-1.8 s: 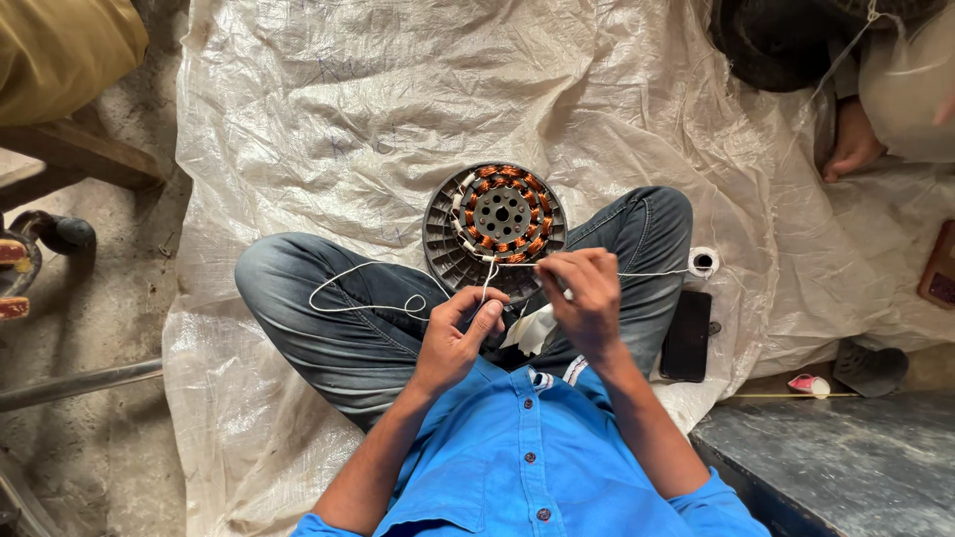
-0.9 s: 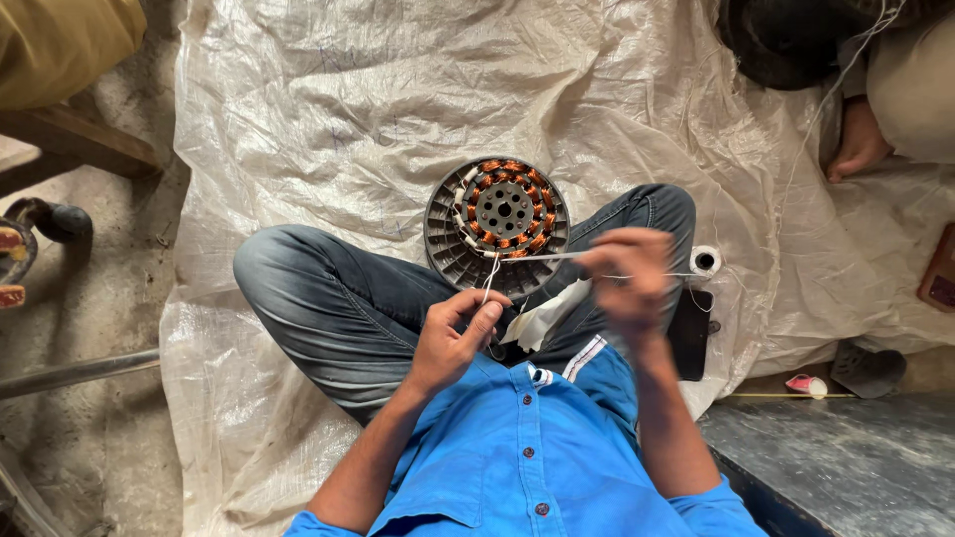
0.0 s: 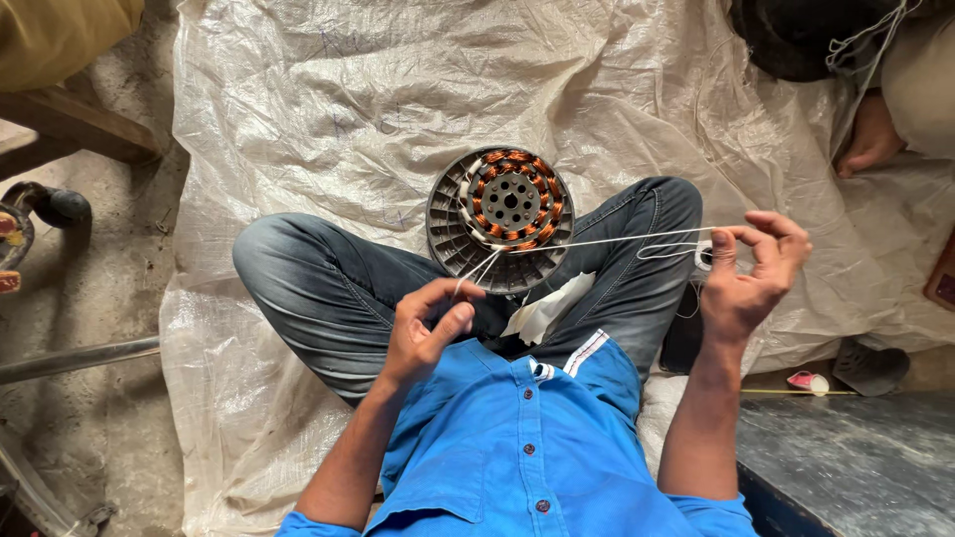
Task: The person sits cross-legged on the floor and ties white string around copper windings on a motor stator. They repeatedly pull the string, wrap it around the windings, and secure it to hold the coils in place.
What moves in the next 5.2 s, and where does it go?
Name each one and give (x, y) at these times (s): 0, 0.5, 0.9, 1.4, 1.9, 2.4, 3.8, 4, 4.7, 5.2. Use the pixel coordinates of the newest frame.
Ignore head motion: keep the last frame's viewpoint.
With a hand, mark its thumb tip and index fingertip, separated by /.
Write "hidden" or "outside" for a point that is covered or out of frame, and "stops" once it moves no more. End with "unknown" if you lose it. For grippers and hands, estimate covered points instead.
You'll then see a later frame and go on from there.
white string: (597, 242) (507, 255) (520, 229) (525, 220) (522, 205) (526, 217) (518, 272) (519, 276) (512, 290) (522, 324)
left hand: (469, 310)/(480, 298) (497, 290)/(518, 280) (499, 171)/(500, 151) (510, 252)/(508, 239) (511, 253)/(510, 239) (509, 255)/(514, 239) (511, 256)/(509, 242) (510, 256)/(510, 245) (494, 250)/(496, 236) (500, 356)/(501, 334)
right hand: (707, 224)/(717, 235) (513, 288)/(504, 270) (526, 272)/(530, 264) (523, 261)/(529, 255) (519, 226)/(529, 216) (547, 226)/(559, 211) (521, 298)/(520, 289) (521, 302)/(516, 300) (522, 333)/(520, 325) (617, 318)/(608, 303)

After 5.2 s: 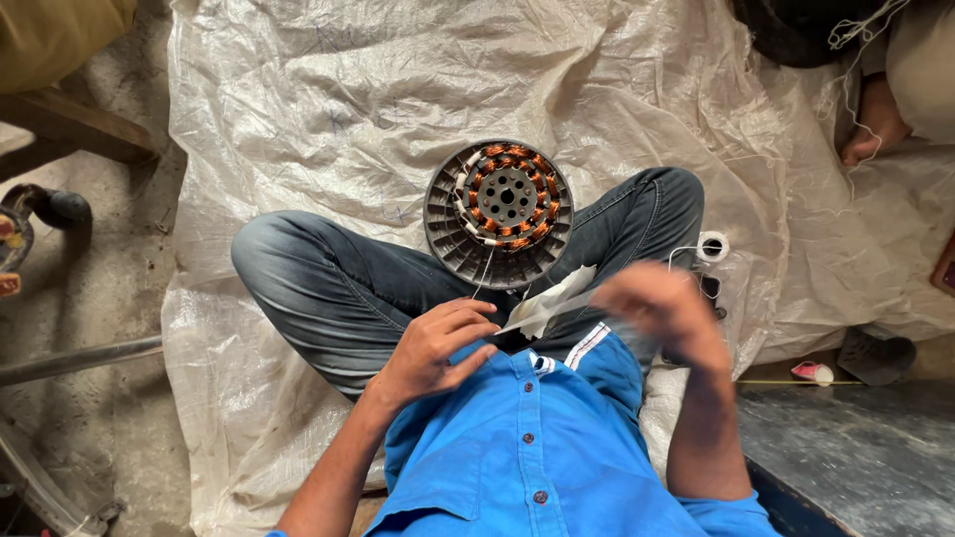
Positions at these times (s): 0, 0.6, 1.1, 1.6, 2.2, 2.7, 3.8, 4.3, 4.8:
white string: (515, 321) (502, 320) (483, 259) (398, 229) (399, 227) (373, 269) (369, 266) (375, 265) (378, 263)
left hand: (493, 354)/(494, 332) (480, 338)/(493, 325) (460, 296)/(441, 258) (181, 225)/(194, 219) (289, 219)/(303, 212) (516, 304)/(512, 280) (499, 306)/(501, 289) (490, 314)/(491, 311) (504, 283)/(502, 275)
right hand: (610, 312)/(601, 296) (530, 319)/(533, 306) (566, 284)/(570, 280) (638, 232)/(642, 228) (589, 250)/(595, 241) (524, 295)/(525, 275) (515, 310)/(509, 291) (524, 300)/(525, 285) (525, 275)/(534, 262)

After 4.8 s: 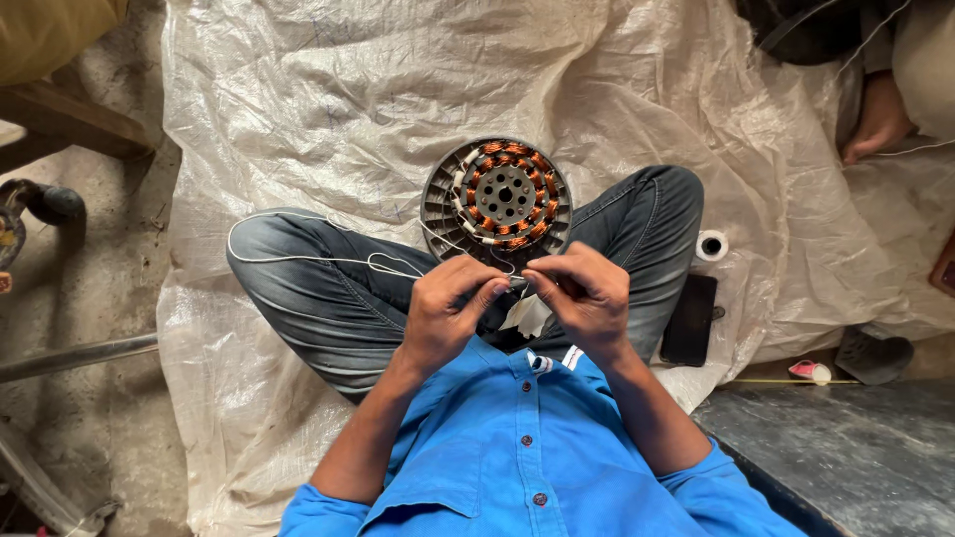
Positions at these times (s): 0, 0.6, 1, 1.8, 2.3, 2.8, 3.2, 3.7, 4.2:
white string: (376, 263) (373, 261) (374, 259) (376, 262) (436, 276) (465, 284) (488, 297) (495, 258) (491, 282)
left hand: (503, 284)/(501, 276) (514, 284)/(510, 258) (504, 272)/(494, 266) (489, 261)/(493, 249) (502, 310)/(491, 301) (516, 368)/(519, 347) (521, 407)/(518, 396) (460, 308)/(487, 317) (496, 336)/(509, 324)
right hand: (525, 276)/(534, 262) (527, 228)/(528, 228) (512, 222)/(514, 217) (504, 228)/(507, 205) (513, 339)/(510, 320) (492, 413)/(472, 401) (528, 364)/(518, 343) (813, 313)/(786, 316) (552, 286)/(565, 260)

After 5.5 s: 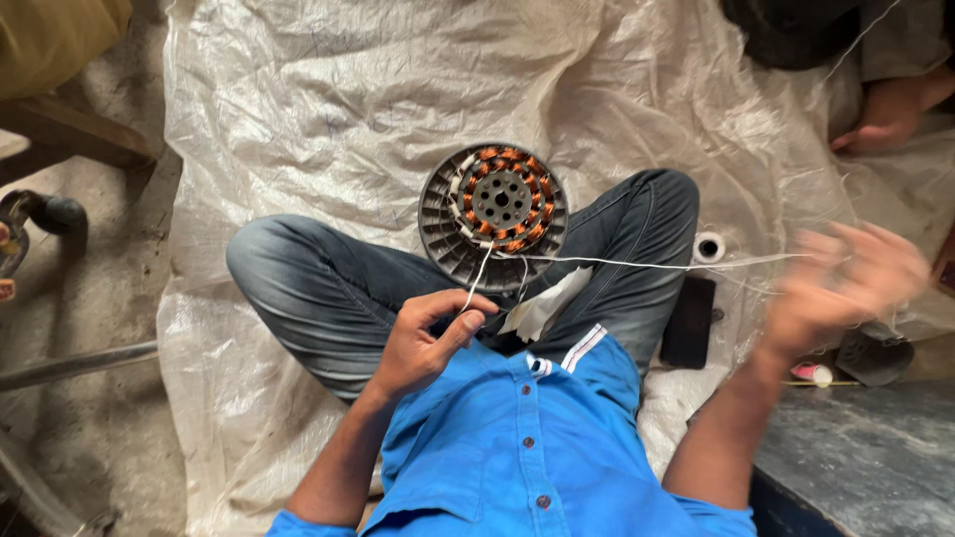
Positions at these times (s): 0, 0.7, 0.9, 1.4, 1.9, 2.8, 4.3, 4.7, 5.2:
white string: (552, 260) (592, 246) (529, 250) (535, 246) (485, 261) (503, 294) (504, 246) (504, 236) (494, 293)
left hand: (478, 316)/(488, 310) (478, 324)/(488, 319) (489, 334)/(500, 324) (472, 321)/(481, 315) (463, 304)/(489, 299) (499, 264)/(503, 248) (489, 191)/(486, 179) (501, 267)/(489, 250) (496, 368)/(488, 358)
right hand: (808, 241)/(822, 230) (859, 233)/(869, 243) (624, 255)/(626, 229) (737, 237)/(740, 244) (498, 268)/(509, 252) (523, 306)/(541, 295) (506, 275)/(511, 267) (508, 260)/(513, 250) (503, 237)/(505, 227)

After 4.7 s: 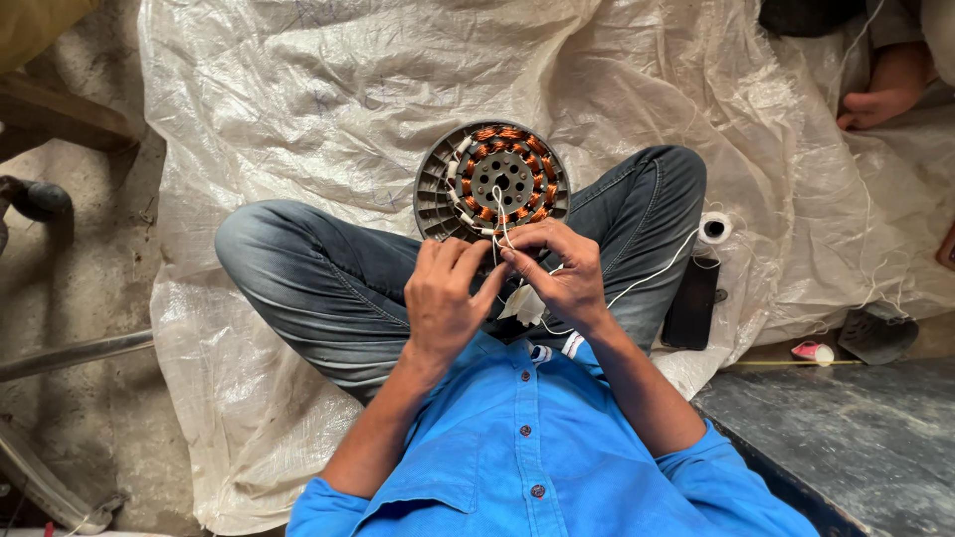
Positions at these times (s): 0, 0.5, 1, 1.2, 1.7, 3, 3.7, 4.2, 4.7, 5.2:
white string: (503, 231) (493, 291) (485, 330) (496, 338) (501, 330) (498, 324) (498, 273) (495, 273) (525, 258) (496, 324)
left hand: (500, 263)/(487, 246) (495, 368)/(486, 358) (473, 447)/(468, 433) (494, 451)/(483, 431) (502, 246)/(503, 231) (490, 240)/(493, 226) (480, 241)/(489, 225) (484, 243)/(491, 225) stops
right hand: (507, 256)/(512, 246) (502, 232)/(504, 222) (512, 247)/(508, 247) (497, 265)/(498, 253) (497, 284)/(501, 269) (491, 291)/(485, 287) (503, 289)/(490, 285) (500, 298)/(489, 291) (540, 271)/(534, 263) (502, 251)/(492, 242)

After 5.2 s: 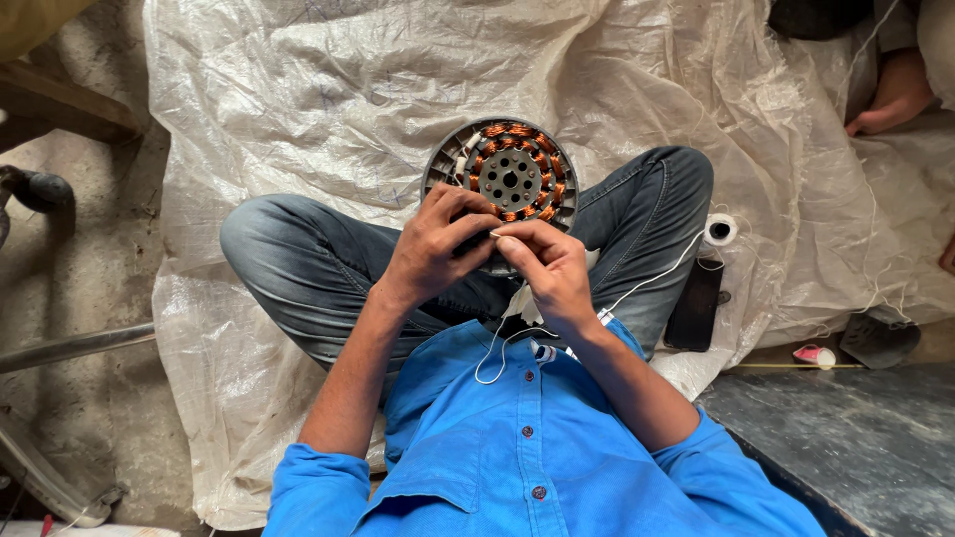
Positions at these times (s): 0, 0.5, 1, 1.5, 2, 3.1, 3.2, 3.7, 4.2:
white string: (500, 321) (496, 277) (497, 277) (495, 299) (503, 305) (431, 226) (440, 269) (386, 218) (440, 253)
left hand: (491, 244)/(494, 221) (488, 238)/(498, 219) (490, 242)/(498, 225) (475, 232)/(487, 217) (489, 257)/(502, 240) (300, 223)/(266, 202) (400, 259)/(369, 211) (179, 167)/(181, 167) (371, 261)/(377, 265)
right hand: (507, 247)/(496, 238) (503, 300)/(495, 291) (500, 305)/(495, 301) (504, 346)/(501, 333) (527, 351)/(516, 343) (648, 209)/(653, 208) (562, 264)/(561, 260) (590, 250)/(593, 242) (565, 267)/(566, 256)

